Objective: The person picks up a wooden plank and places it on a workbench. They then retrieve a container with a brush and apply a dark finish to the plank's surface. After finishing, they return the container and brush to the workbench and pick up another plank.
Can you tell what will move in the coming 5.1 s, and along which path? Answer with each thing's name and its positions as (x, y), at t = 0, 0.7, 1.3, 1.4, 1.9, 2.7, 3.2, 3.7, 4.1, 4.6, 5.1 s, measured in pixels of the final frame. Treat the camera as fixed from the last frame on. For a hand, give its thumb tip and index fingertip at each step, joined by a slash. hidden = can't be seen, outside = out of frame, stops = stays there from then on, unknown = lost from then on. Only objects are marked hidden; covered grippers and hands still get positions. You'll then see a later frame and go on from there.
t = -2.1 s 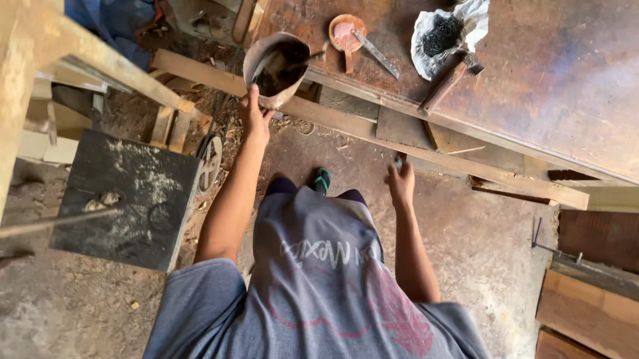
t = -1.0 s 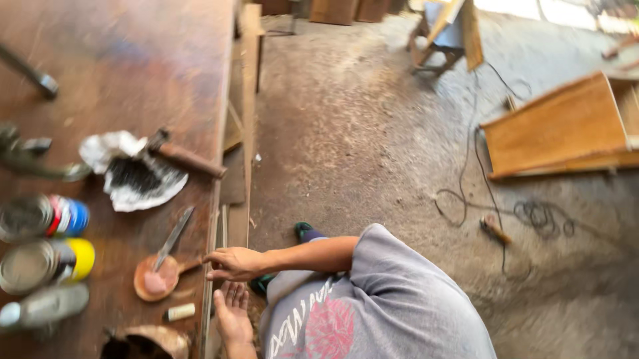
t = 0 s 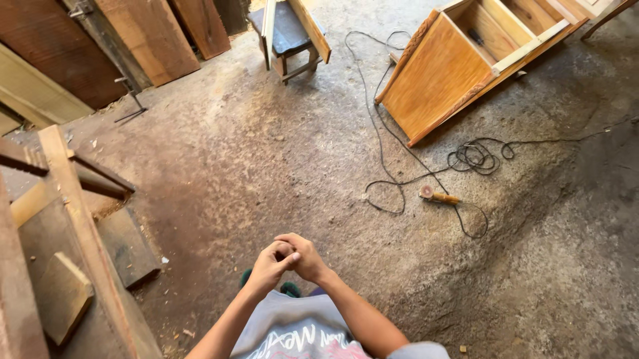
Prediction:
left hand: (297, 256)/(294, 256) (373, 128)/(370, 126) (381, 37)/(377, 44) (383, 24)/(382, 27) (376, 16)/(373, 15) (317, 6)/(317, 8) outside (276, 1)/(265, 2) (274, 8)/(269, 9) (275, 11)/(269, 11) (275, 17)/(271, 17)
right hand: (280, 250)/(279, 241) (366, 143)/(366, 150) (369, 63)/(370, 67) (376, 45)/(376, 48) (373, 18)/(376, 21) (345, 12)/(346, 14) (323, 4)/(326, 6) (301, 20)/(307, 17) stops

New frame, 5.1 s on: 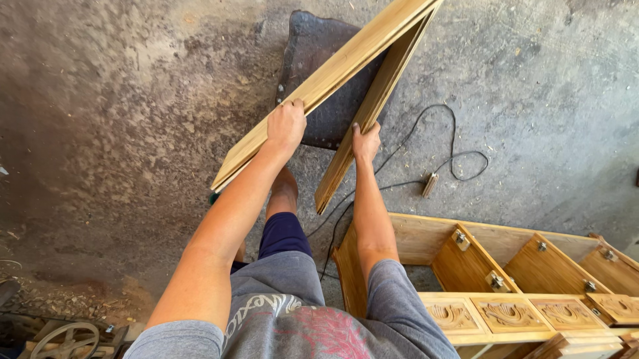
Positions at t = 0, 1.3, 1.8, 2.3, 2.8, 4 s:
wide light wooden plank: (319, 87) (126, 281) (123, 305) (87, 295) (3, 308) outside
narrow light wooden plank: (374, 105) (263, 123) outside outside outside outside
left hand: (302, 118)/(298, 110) (131, 284)/(135, 281) (138, 323)/(138, 318) (102, 315)/(111, 314) (14, 334)/(28, 333) outside
right hand: (356, 126)/(374, 122) (319, 147)/(326, 139) outside outside outside outside

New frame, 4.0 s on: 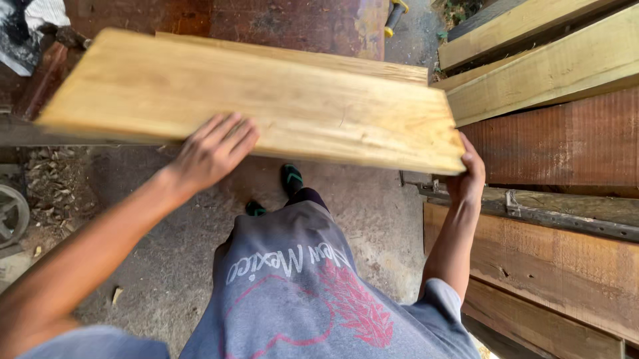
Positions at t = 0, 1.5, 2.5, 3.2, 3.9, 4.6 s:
wide light wooden plank: (265, 104) (316, 66) (196, 31) stops
newspaper wrap holding black nails: (25, 30) (25, 30) (25, 30) (57, 20) (47, 27) outside
left hand: (241, 145)/(252, 131) (121, 75)/(110, 68) (29, 58)/outside (74, 38)/(67, 14) (20, 22)/(18, 20) (3, 15)/outside
right hand: (462, 156)/(447, 134) (427, 54)/(461, 46) (87, 30)/(73, 6) (71, 4)/outside outside outside

